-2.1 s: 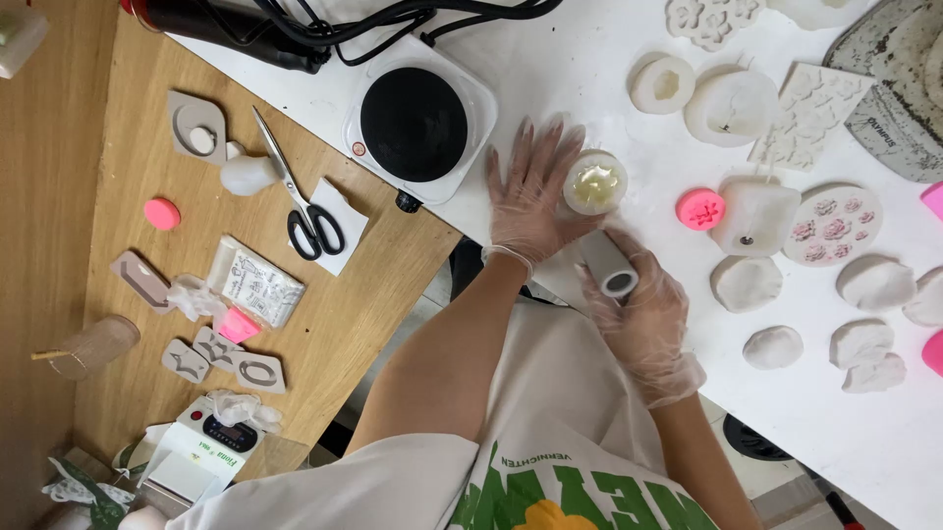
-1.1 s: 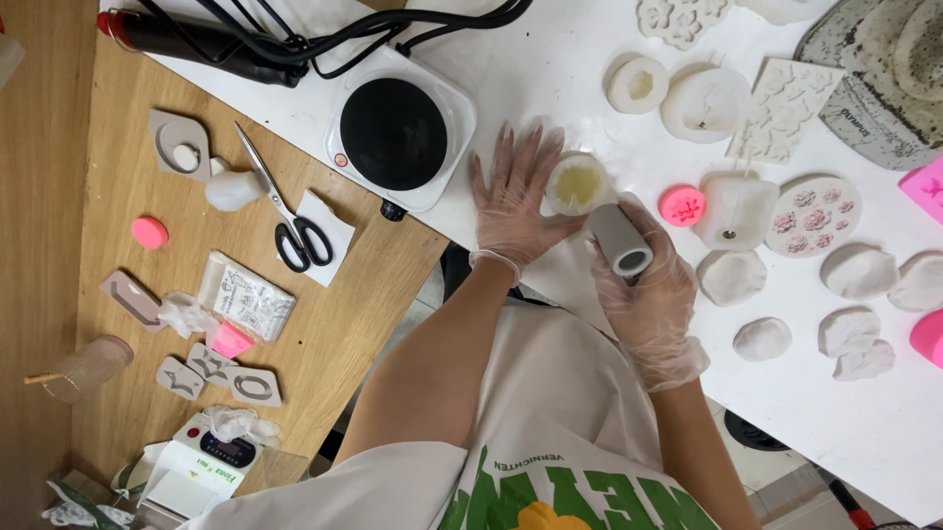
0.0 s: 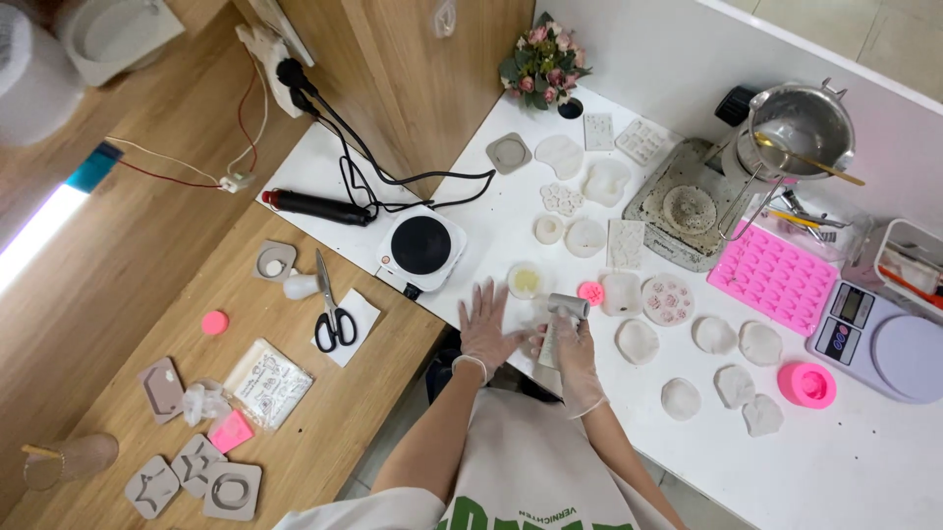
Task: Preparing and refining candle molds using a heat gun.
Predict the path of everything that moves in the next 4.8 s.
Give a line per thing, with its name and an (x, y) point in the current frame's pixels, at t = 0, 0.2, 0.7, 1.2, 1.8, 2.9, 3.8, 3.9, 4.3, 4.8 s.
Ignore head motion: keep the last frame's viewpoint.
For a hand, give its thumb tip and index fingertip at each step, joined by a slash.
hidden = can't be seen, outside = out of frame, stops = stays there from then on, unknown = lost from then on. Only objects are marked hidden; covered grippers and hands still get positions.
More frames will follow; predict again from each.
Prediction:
small grey handheld heat gun: (569, 308) (573, 299) (561, 281) (572, 277) (552, 280) (565, 283) (576, 291) (564, 294) (576, 278) (554, 289)
left hand: (526, 336)/(505, 286) (528, 350)/(504, 297) (523, 390)/(514, 315) (507, 391)/(514, 324) (496, 384)/(517, 327) (493, 379)/(518, 325) (497, 377)/(522, 323) (498, 375)/(522, 323) (501, 377)/(522, 322) (515, 377)/(521, 321)
right hand: (564, 313)/(566, 313) (569, 305)/(571, 307) (553, 301)/(561, 289) (562, 299)/(573, 284) (550, 303)/(564, 281) (559, 304)/(576, 286) (569, 311)/(585, 295) (556, 316)/(574, 300) (568, 300)/(585, 284) (542, 309)/(557, 294)

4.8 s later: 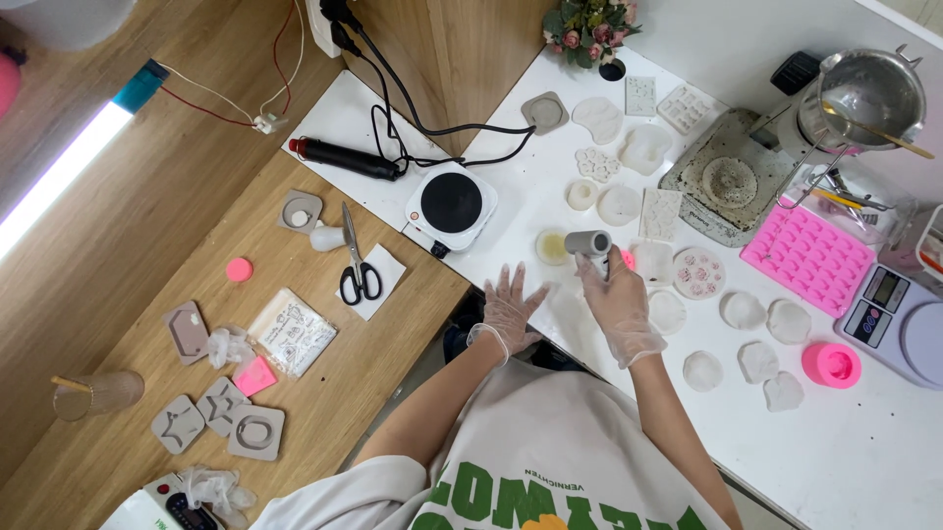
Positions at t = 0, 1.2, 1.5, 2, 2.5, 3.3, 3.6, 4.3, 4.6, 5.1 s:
small grey handheld heat gun: (589, 244) (612, 254) (596, 245) (596, 250) (601, 253) (607, 259) (593, 267) (627, 261) (598, 254) (598, 256)
left hand: (537, 337)/(545, 283) (532, 332)/(546, 279) (535, 331)/(549, 276) (533, 331)/(548, 277) (530, 333)/(544, 277) (531, 333)/(545, 277) (535, 336)/(545, 277) (549, 297)/(512, 247) (561, 281)/(521, 230) (550, 274)/(533, 218)
right hand: (577, 263)/(591, 250) (597, 269)/(608, 263) (581, 270)/(595, 254) (585, 270)/(596, 254) (588, 270)/(604, 252) (596, 278)/(610, 262) (585, 286)/(598, 269) (619, 277)/(628, 265) (591, 274)/(606, 255) (586, 270)/(606, 257)

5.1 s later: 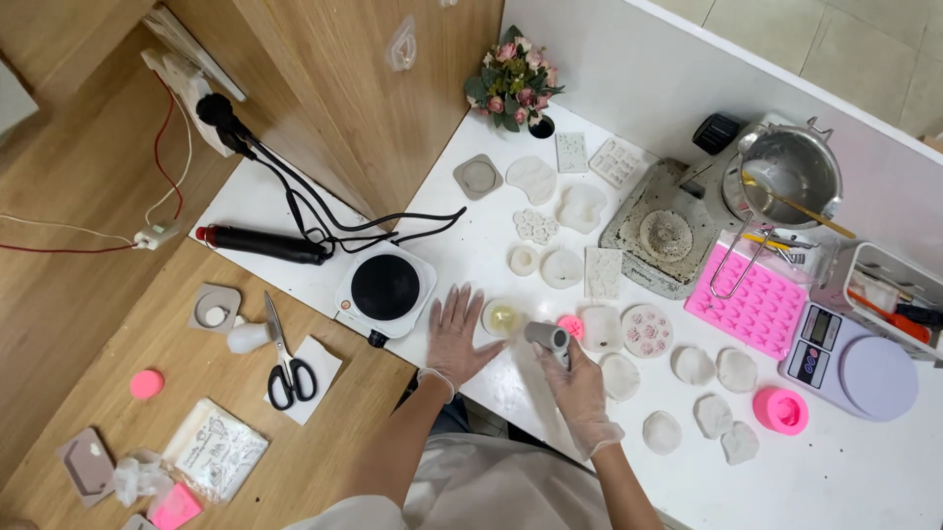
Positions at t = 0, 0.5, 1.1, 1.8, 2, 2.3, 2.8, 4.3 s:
small grey handheld heat gun: (548, 337) (561, 329) (555, 346) (553, 358) (527, 354) (561, 344) (552, 340) (552, 362)
left hand: (505, 348)/(481, 292) (508, 344)/(486, 299) (513, 358)/(494, 307) (515, 357)/(497, 309) (512, 361)/(498, 309) (514, 359)/(497, 310) (515, 360)/(498, 312) (514, 366)/(499, 318)
right hand: (536, 355)/(556, 337) (550, 345)/(565, 316) (540, 359)/(556, 340) (537, 371)/(554, 348) (513, 364)/(529, 339) (548, 352)/(562, 329) (537, 347)/(551, 325) (538, 370)/(551, 342)

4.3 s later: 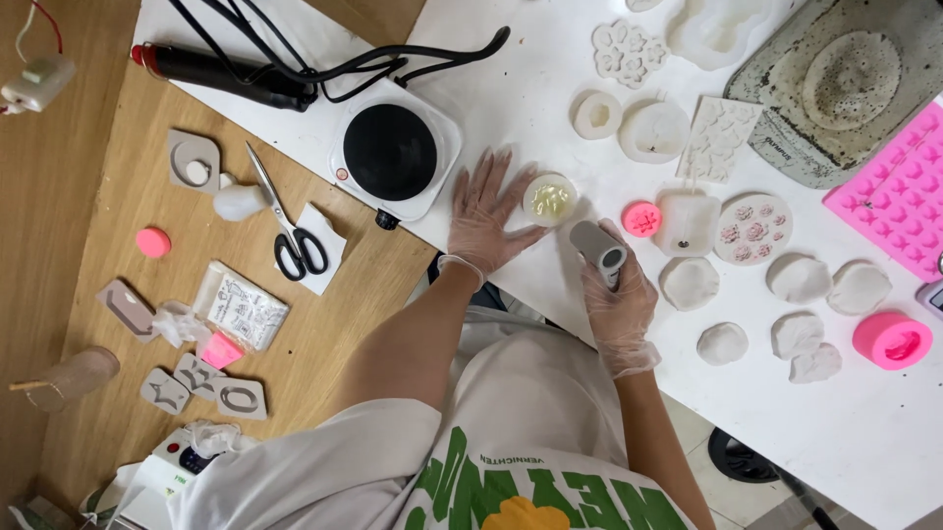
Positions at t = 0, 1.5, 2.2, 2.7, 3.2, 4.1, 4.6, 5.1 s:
small grey handheld heat gun: (600, 250) (578, 247) (589, 245) (576, 247) (564, 265) (594, 249) (592, 247) (572, 249)
right hand: (579, 257)/(604, 225) (559, 254)/(584, 228) (567, 249)/(595, 225) (554, 253)/(580, 222) (547, 273)/(568, 248) (574, 252)/(597, 227) (573, 251)/(596, 223) (553, 252)/(574, 227)

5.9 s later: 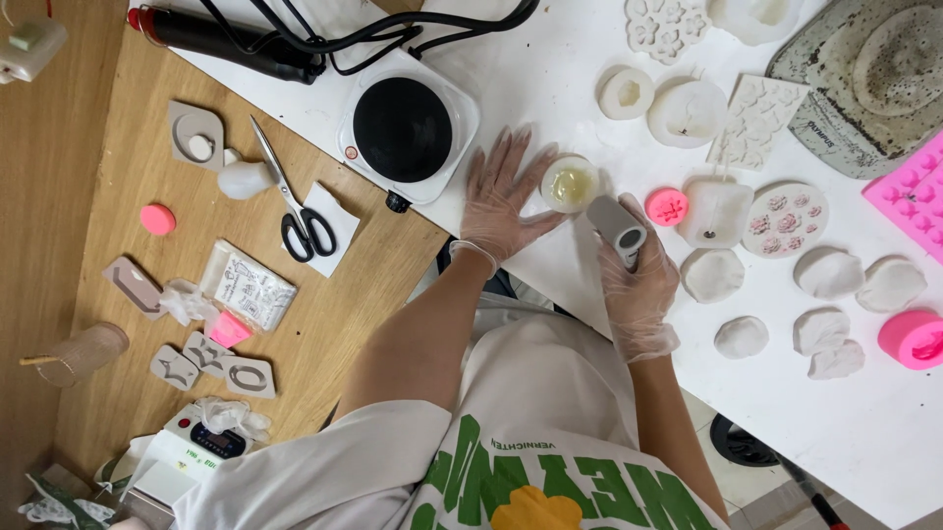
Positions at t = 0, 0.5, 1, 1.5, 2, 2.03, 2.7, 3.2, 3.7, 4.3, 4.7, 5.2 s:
small grey handheld heat gun: (617, 228) (603, 235) (600, 241) (611, 239) (613, 240) (611, 241) (609, 240) (610, 240) (609, 241) (610, 241) (622, 242) (624, 245)
right hand: (594, 232)/(624, 202) (578, 237)/(608, 210) (574, 246)/(602, 216) (587, 244)/(617, 211) (587, 242)/(618, 214) (587, 242)/(617, 213) (586, 245)/(614, 214) (584, 244)/(614, 213) (586, 244)/(613, 214) (587, 245)/(615, 215) (598, 247)/(628, 219) (600, 249)/(630, 219)

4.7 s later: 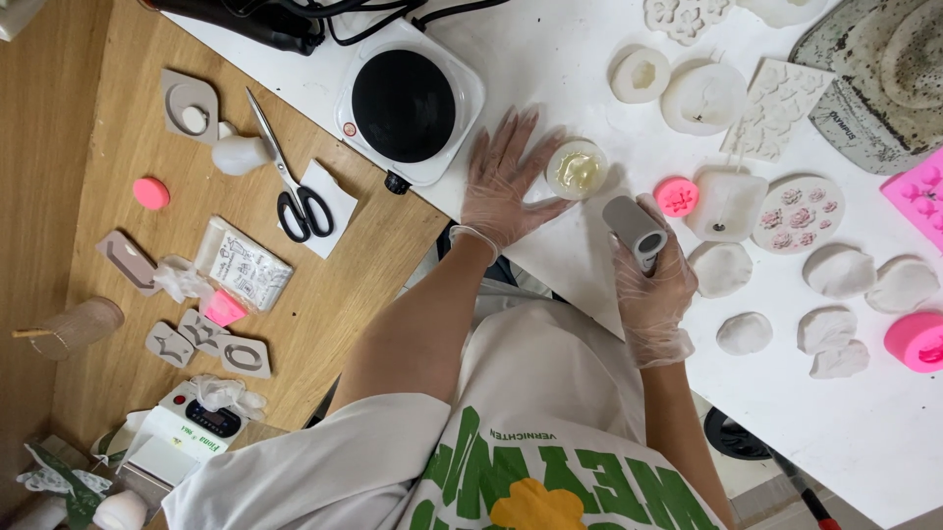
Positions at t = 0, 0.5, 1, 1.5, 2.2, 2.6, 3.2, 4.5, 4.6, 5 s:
small grey handheld heat gun: (635, 230) (637, 233) (640, 235) (629, 240) (648, 220) (610, 239) (629, 243) (681, 163) (682, 166) (704, 168)
left hand: (574, 201)/(564, 134) (574, 200)/(565, 135) (573, 201)/(564, 135) (572, 199)/(564, 133) (575, 200)/(565, 133) (573, 200)/(564, 132) (571, 204)/(563, 132) (562, 196)/(560, 123) (557, 207)/(548, 136) (555, 219)/(541, 141)
right hand: (609, 234)/(642, 205) (611, 236)/(645, 206) (616, 237)/(649, 207) (606, 240)/(636, 213) (623, 225)/(656, 192) (586, 244)/(615, 218) (607, 249)/(637, 221) (654, 190)/(675, 165) (656, 191)/(666, 177) (674, 198)/(685, 172)

